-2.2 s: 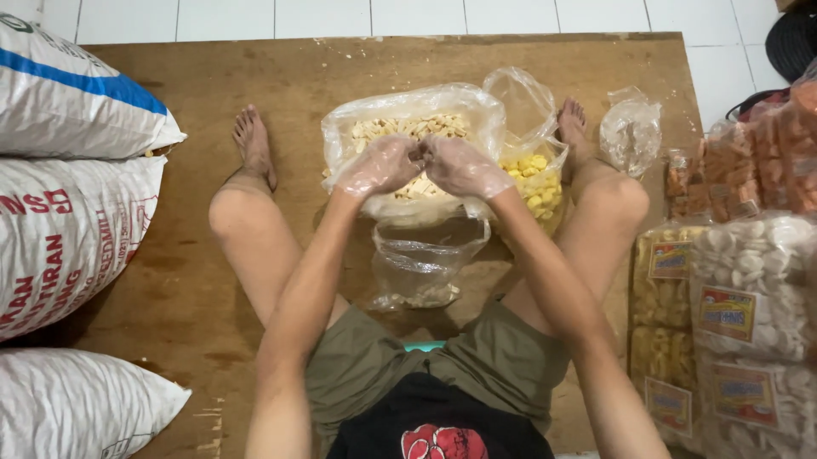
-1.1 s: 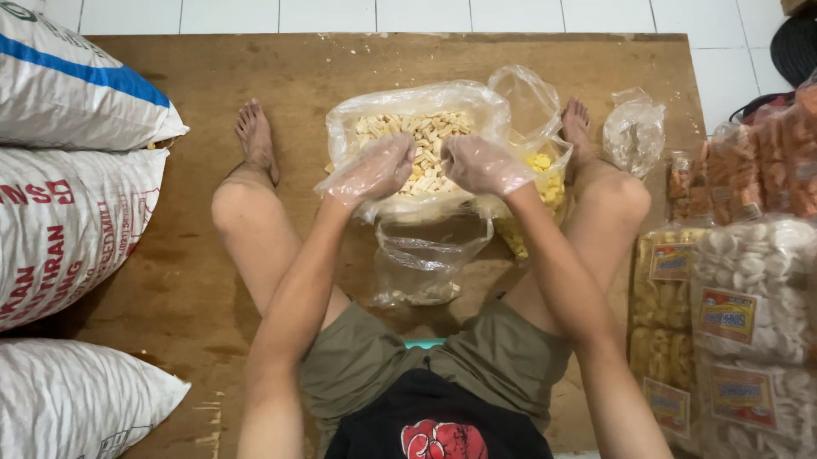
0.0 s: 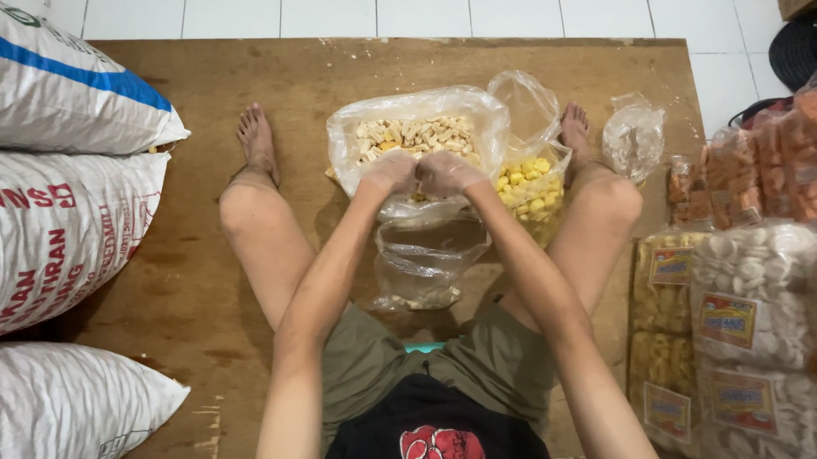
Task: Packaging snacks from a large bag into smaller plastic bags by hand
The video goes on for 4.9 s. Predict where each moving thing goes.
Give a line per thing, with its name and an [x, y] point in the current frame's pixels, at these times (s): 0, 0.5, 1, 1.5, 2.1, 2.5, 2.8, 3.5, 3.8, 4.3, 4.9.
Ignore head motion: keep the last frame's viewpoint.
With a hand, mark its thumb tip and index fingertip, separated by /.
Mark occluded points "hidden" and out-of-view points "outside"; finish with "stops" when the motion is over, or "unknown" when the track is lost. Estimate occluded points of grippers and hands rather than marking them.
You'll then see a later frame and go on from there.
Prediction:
pale snack pieces: hidden [426, 144] [434, 226] hidden hidden hidden hidden hidden hidden hidden hidden
left hand: [410, 189]/[409, 186] [420, 160]/[415, 151] [407, 184]/[408, 179] [426, 193]/[418, 189] [421, 177]/[415, 176] [422, 172]/[416, 165] [415, 170]/[412, 164] [401, 187]/[397, 173] [400, 186]/[400, 181] [407, 183]/[401, 183] [423, 207]/[421, 192]
right hand: [419, 198]/[420, 191] [428, 163]/[420, 142] [426, 202]/[427, 193] [430, 192]/[431, 179] [423, 179]/[433, 172] [425, 176]/[432, 173] [424, 177]/[426, 173] [431, 182]/[429, 171] [430, 184]/[432, 178] [423, 182]/[426, 178] [430, 203]/[425, 200]

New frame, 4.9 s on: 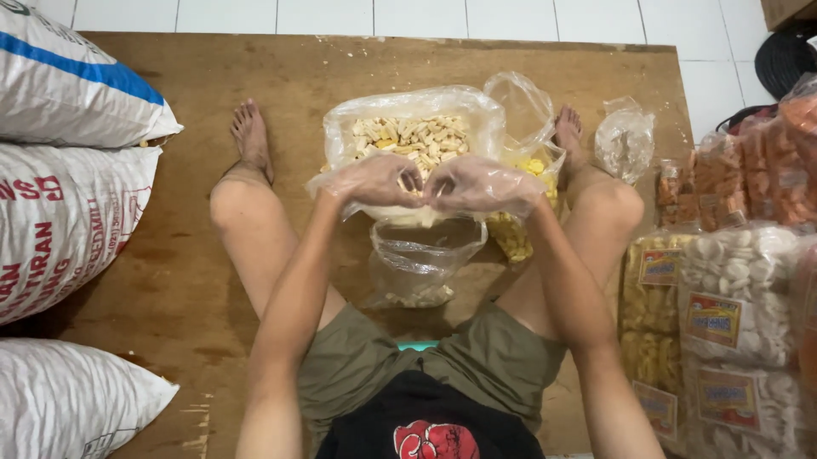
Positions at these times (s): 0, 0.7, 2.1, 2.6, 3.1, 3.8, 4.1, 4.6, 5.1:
left hand: [423, 207]/[420, 192] [410, 174]/[402, 174] [395, 161]/[393, 146] [401, 175]/[400, 171] [407, 180]/[409, 174] [402, 189]/[397, 186] [404, 171]/[399, 173] [402, 170]/[397, 168] [402, 150]/[399, 150]
right hand: [431, 203]/[426, 200] [410, 172]/[417, 161] [384, 187]/[390, 175] [403, 170]/[406, 166] [418, 192]/[417, 189] [408, 199]/[413, 191] [403, 195]/[410, 186] [403, 180]/[399, 173] [406, 163]/[403, 154]

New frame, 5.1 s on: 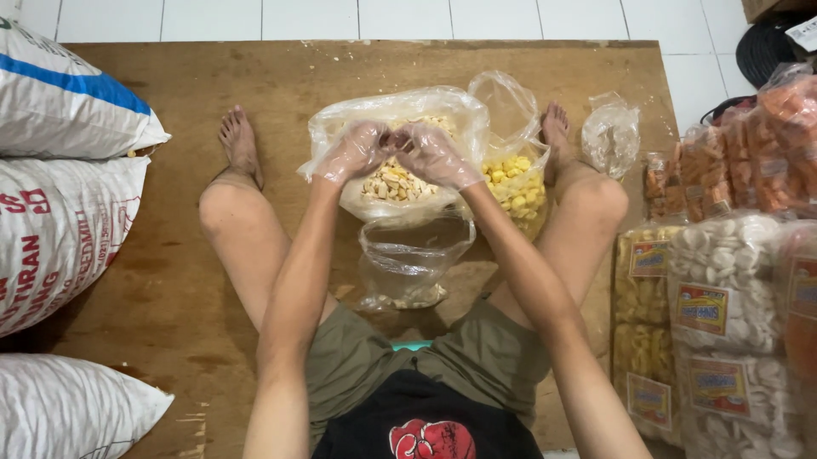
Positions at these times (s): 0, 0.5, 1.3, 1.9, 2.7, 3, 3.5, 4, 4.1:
left hand: [391, 152]/[388, 152] [398, 204]/[399, 205] [396, 181]/[393, 179] [408, 157]/[397, 159] [381, 166]/[392, 175] [389, 170]/[390, 178] [400, 176]/[391, 183] [394, 175]/[394, 176] [398, 188]/[397, 188]
right hand: [395, 164]/[392, 155] [415, 217]/[409, 206] [401, 188]/[403, 183] [409, 164]/[414, 163] [445, 165]/[438, 166] [412, 181]/[413, 172] [393, 184]/[404, 179] [400, 169]/[405, 168] [408, 188]/[409, 184]

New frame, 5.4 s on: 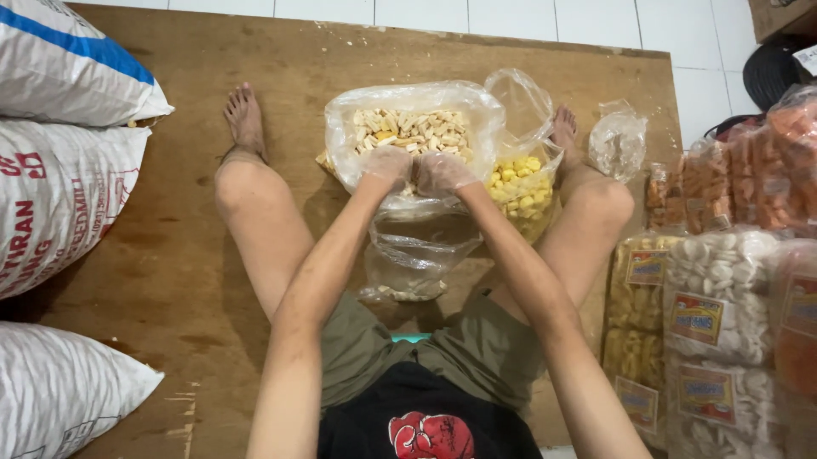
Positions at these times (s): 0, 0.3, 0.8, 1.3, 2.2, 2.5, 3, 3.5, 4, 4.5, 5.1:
pale snack pieces: hidden hidden hidden hidden hidden [411, 151] [415, 160] [432, 227] hidden hidden hidden
left hand: [401, 176]/[398, 176] [406, 173]/[403, 175] [419, 178]/[416, 176] [406, 184]/[394, 175] [402, 169]/[393, 156] [412, 169]/[406, 159] [415, 178]/[400, 177] [423, 219]/[425, 205] [399, 186]/[395, 173] [411, 172]/[407, 169] [424, 199]/[421, 192]
right hand: [419, 189]/[426, 187] [411, 176]/[411, 171] [419, 155]/[407, 147] [424, 179]/[416, 168] [418, 158]/[422, 160] [413, 161]/[409, 158] [420, 170]/[421, 168] [437, 227]/[430, 223] [429, 181]/[430, 163] [422, 169]/[425, 166] [420, 189]/[426, 184]

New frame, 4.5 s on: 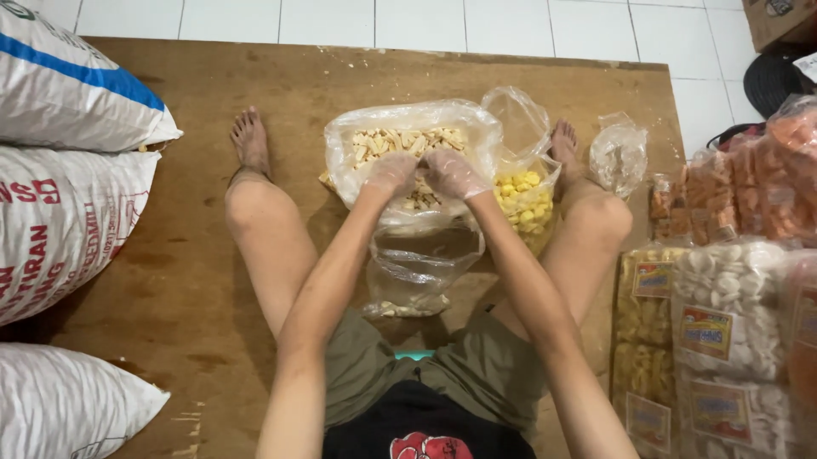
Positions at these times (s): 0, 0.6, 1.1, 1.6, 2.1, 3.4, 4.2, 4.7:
left hand: [412, 184]/[408, 182] [423, 210]/[421, 204] [393, 189]/[398, 184] [412, 185]/[403, 187] [398, 183]/[410, 185] [421, 175]/[410, 180] [397, 178]/[420, 178] [405, 188]/[404, 190]
right hand: [423, 182]/[426, 179] [418, 200]/[424, 196] [421, 196]/[420, 182] [412, 181]/[420, 179] [426, 191]/[430, 185] [422, 184]/[423, 183] [429, 214]/[417, 204] [431, 188]/[434, 181]

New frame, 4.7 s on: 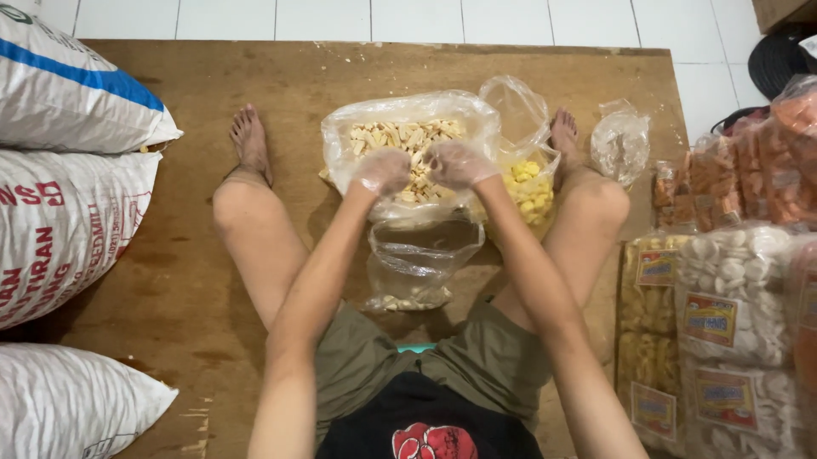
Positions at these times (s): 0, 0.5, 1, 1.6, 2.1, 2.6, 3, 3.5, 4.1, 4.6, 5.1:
left hand: [404, 182]/[404, 184] [420, 178]/[414, 177] [411, 186]/[408, 185] [390, 167]/[387, 168] [400, 178]/[395, 180] [415, 161]/[410, 157] [396, 182]/[409, 175] [405, 169]/[408, 167] [412, 157]/[407, 149] [424, 191]/[425, 185] [407, 195]/[403, 181]
right hand: [431, 181]/[434, 173] [424, 180]/[425, 173] [425, 199]/[418, 179] [430, 179]/[434, 168] [424, 194]/[431, 183] [408, 172]/[413, 149] [434, 202]/[433, 181] [412, 176]/[416, 161] [415, 170]/[417, 157] [434, 189]/[422, 173] [444, 190]/[445, 176]

